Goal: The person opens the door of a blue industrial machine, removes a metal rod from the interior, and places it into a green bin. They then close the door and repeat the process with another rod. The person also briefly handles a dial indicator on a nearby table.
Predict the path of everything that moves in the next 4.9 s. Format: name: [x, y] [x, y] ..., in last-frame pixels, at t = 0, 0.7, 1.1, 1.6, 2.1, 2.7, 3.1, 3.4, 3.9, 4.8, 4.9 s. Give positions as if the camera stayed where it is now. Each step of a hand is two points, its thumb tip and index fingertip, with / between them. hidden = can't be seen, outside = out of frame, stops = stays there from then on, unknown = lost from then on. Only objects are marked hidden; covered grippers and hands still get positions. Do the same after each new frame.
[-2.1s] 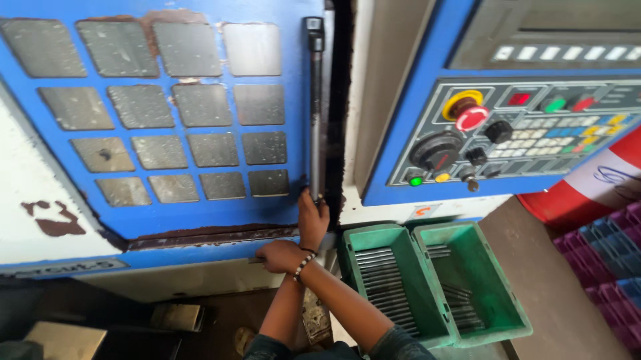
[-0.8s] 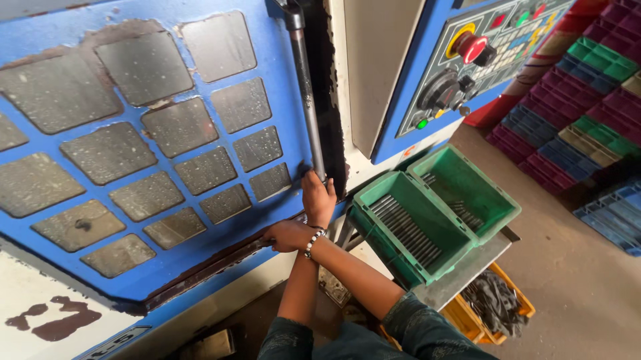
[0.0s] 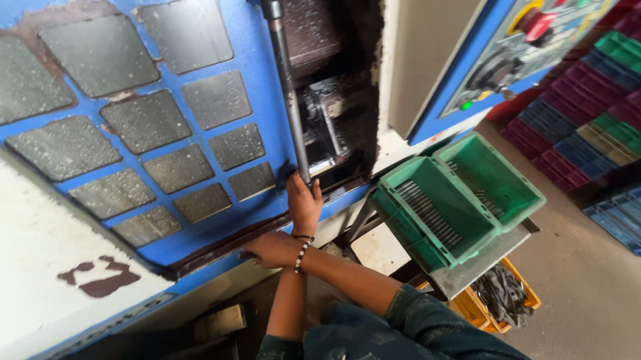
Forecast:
blue sliding machine door with worn paint: [140, 130] [159, 108] [178, 82] [165, 92] [147, 131] [162, 115] stops
plain steel rod: [247, 255] [225, 254] [351, 181] [341, 209] [253, 186] [246, 158] [268, 147] [254, 151] [247, 158] [224, 170] [221, 169]
shiny machined steel rod: hidden hidden hidden hidden hidden [247, 172] [273, 167] [265, 170] [250, 177] [238, 174] [235, 174]
left hand: [317, 180]/[300, 172] [318, 184]/[307, 174] [316, 187]/[309, 175] [283, 201]/[272, 198] [238, 210]/[236, 224] [228, 219]/[229, 226] [225, 229]/[227, 234] [216, 235]/[219, 239] [205, 246]/[210, 258] [217, 261]/[219, 273] [219, 262]/[222, 275]
right hand: [256, 265]/[251, 253] [232, 264]/[221, 259] [331, 190]/[326, 205] [318, 215]/[311, 217] [244, 149]/[239, 157] [252, 143]/[246, 146] [295, 130]/[279, 144] [276, 137]/[266, 148] [251, 145]/[247, 153] [223, 176]/[250, 158] [222, 176]/[248, 158]

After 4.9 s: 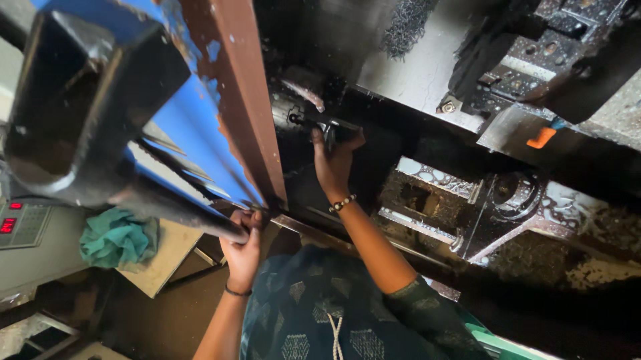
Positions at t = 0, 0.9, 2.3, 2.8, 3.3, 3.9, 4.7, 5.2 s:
blue sliding machine door with worn paint: [190, 138] [284, 68] [423, 45] [423, 45] hidden hidden hidden hidden
shiny machined steel rod: [330, 138] [457, 180] [391, 281] outside outside outside outside outside
left hand: [258, 217]/[253, 231] [335, 142]/[317, 133] [363, 270]/[375, 247] outside outside outside outside outside
right hand: [315, 133]/[355, 128] [479, 136]/[472, 124] [383, 270]/[376, 265] outside outside outside outside outside

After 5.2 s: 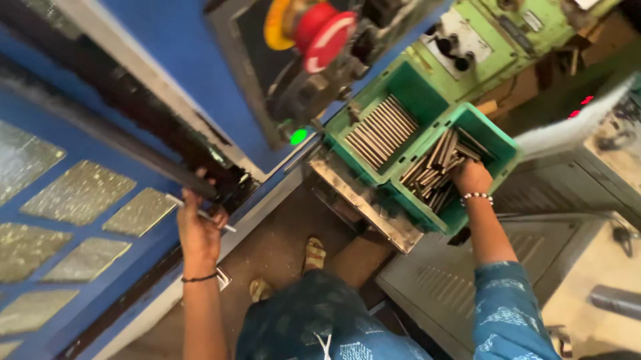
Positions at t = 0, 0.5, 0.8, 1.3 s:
blue sliding machine door with yellowish windows: [65, 215] [65, 215] [65, 215] [2, 199]
shiny machined steel rod: [201, 213] [212, 196] [247, 190] [238, 200]
dull steel rod blank: hidden [467, 145] [347, 255] [318, 282]
left hand: [182, 192]/[203, 177] [195, 173]/[230, 167] [234, 164]/[260, 171] [230, 174]/[258, 174]
right hand: [456, 164]/[466, 164] [504, 157]/[494, 156] [377, 222]/[363, 226] [336, 247]/[319, 249]

